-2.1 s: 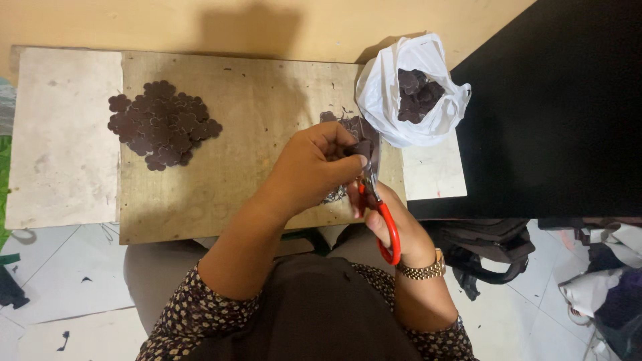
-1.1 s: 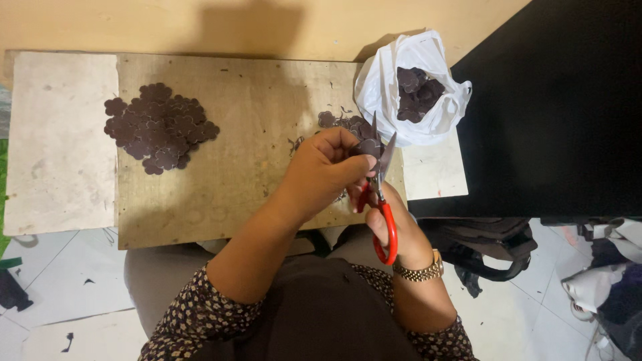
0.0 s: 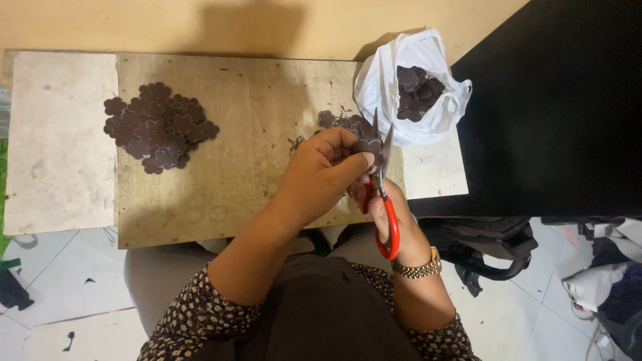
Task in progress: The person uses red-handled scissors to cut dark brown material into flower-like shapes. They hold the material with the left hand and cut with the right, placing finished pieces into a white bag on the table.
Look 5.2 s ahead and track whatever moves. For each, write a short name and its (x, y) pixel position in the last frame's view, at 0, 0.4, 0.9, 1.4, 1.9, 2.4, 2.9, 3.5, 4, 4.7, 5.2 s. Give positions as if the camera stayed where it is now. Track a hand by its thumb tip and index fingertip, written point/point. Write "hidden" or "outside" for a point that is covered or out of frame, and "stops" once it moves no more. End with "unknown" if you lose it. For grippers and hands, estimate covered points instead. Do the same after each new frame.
red-handled scissors: (378, 183) (375, 185) (375, 183) (376, 181) (374, 178) (372, 180) (368, 179) (369, 175) (365, 181) (367, 176) (366, 176)
dark brown flower-shaped piece: (367, 149) (364, 150) (365, 149) (372, 154) (368, 149) (361, 150) (355, 150) (352, 146) stops
left hand: (366, 159)/(366, 157) (368, 159)/(363, 157) (367, 157)/(364, 155) (374, 157)/(366, 161) (368, 152)/(362, 155) (361, 152)/(359, 148) (355, 148)/(351, 149) (352, 148)/(350, 145) (353, 147)/(353, 148) stops
right hand: (379, 202)/(358, 190) (377, 212)/(347, 192) (376, 205)/(349, 192) (376, 202)/(349, 186) (373, 191)/(359, 195) (368, 194)/(356, 196) (365, 193)/(347, 192) (365, 188)/(344, 189) (363, 197)/(343, 197) (354, 196)/(348, 188) (363, 190)/(351, 197)

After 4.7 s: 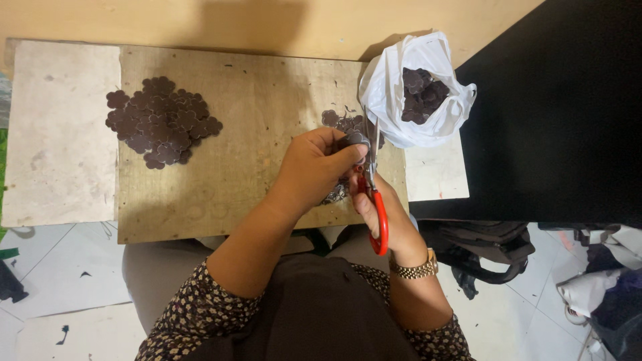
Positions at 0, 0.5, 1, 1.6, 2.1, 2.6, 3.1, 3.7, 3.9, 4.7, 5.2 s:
left hand: (360, 149)/(356, 152) (360, 148)/(356, 151) (361, 148)/(357, 144) (364, 150)/(361, 157) (362, 153)/(358, 156) (359, 147)/(357, 151) (357, 150)/(354, 154) (356, 146)/(350, 154) (354, 155)/(341, 164) (353, 151)/(348, 147) (360, 153)/(356, 151)
right hand: (357, 197)/(350, 188) (366, 191)/(353, 197) (368, 189)/(354, 194) (371, 195)/(347, 193) (368, 193)/(351, 192) (368, 193)/(359, 199) (366, 198)/(353, 199) (367, 200)/(355, 203) (365, 205)/(354, 203) (364, 203)/(350, 203) (373, 205)/(346, 201)

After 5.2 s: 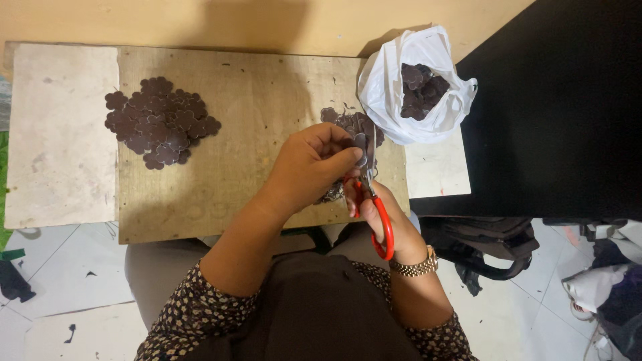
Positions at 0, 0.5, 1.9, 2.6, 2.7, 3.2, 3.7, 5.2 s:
dark brown flower-shaped piece: (358, 148) (364, 155) (366, 154) (369, 152) (369, 151) (362, 150) (356, 146) (351, 138)
left hand: (358, 151)/(355, 148) (363, 160)/(357, 167) (363, 152)/(361, 155) (368, 149)/(364, 153) (366, 149)/(363, 151) (358, 146)/(356, 143) (353, 144)/(350, 139) (354, 147)/(349, 125)
right hand: (372, 203)/(346, 199) (379, 206)/(346, 199) (377, 200)/(349, 190) (373, 190)/(352, 182) (373, 192)/(351, 181) (369, 190)/(348, 183) (365, 188)/(358, 200) (357, 198)/(342, 193)

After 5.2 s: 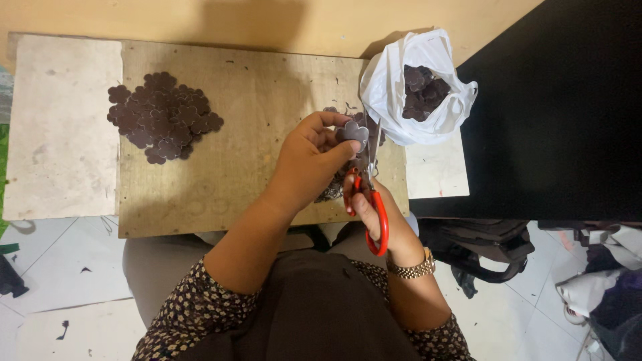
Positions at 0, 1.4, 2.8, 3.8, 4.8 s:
dark brown flower-shaped piece: (353, 136) (352, 134) (353, 147) (356, 150) (361, 157)
left hand: (356, 146)/(351, 124) (356, 143)/(346, 119) (353, 161)/(347, 131) (359, 158)/(349, 144) (360, 156)/(358, 151)
right hand: (358, 196)/(343, 191) (364, 192)/(356, 201) (362, 210)/(353, 203) (364, 210)/(346, 190) (367, 212)/(347, 185)

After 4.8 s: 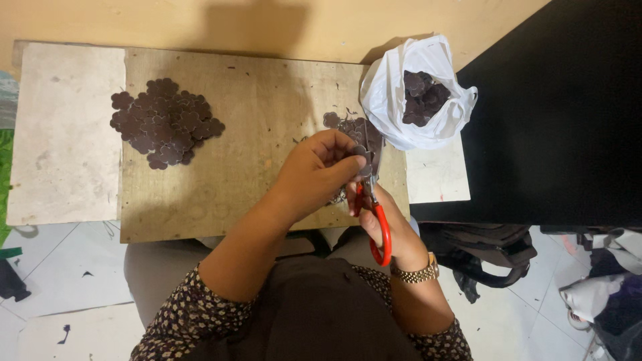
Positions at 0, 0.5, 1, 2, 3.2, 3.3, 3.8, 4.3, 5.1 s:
red-handled scissors: (368, 193) (372, 192) (374, 195) (373, 184) (377, 171) (381, 170) (379, 170) (374, 170) (371, 170)
dark brown flower-shaped piece: (361, 162) (368, 166) (366, 168) (365, 164) (188, 148) (177, 147) (177, 147) hidden hidden
pile of dark brown flower cutouts: (166, 122) (166, 122) (166, 122) (166, 122) (166, 122) (166, 122) (166, 122) (174, 118) (190, 120)
left hand: (360, 161)/(358, 156) (367, 169)/(362, 168) (361, 169)/(362, 169) (363, 166)/(358, 164) (307, 166)/(308, 164) (273, 165)/(275, 166) (208, 147)/(133, 138) (162, 94)/(88, 82) (214, 142)/(164, 119)
right hand: (367, 217)/(347, 189) (370, 216)/(346, 191) (377, 224)/(345, 190) (367, 198)/(347, 182) (355, 185)/(363, 186) (360, 183)/(367, 183) (367, 182)/(375, 174) (369, 188)/(381, 179) (366, 188)/(380, 177)

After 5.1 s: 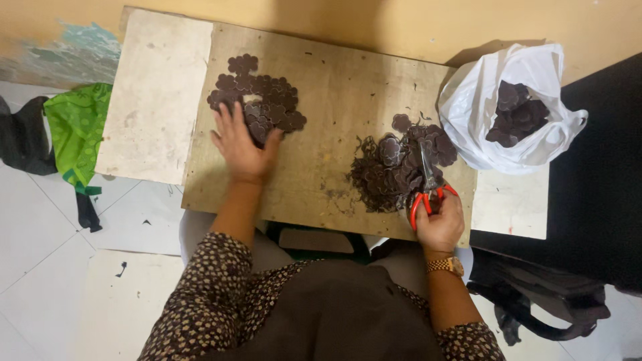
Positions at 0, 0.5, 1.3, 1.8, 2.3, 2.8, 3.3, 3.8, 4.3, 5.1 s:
left hand: (277, 125)/(236, 95) (292, 113)/(271, 79) (387, 151)/(391, 132) (386, 155)/(390, 145) (373, 183)/(384, 159) (383, 174)/(385, 167) (374, 157)/(376, 148) (375, 162)/(379, 150) (361, 180)/(369, 170) (345, 265)/(346, 263)

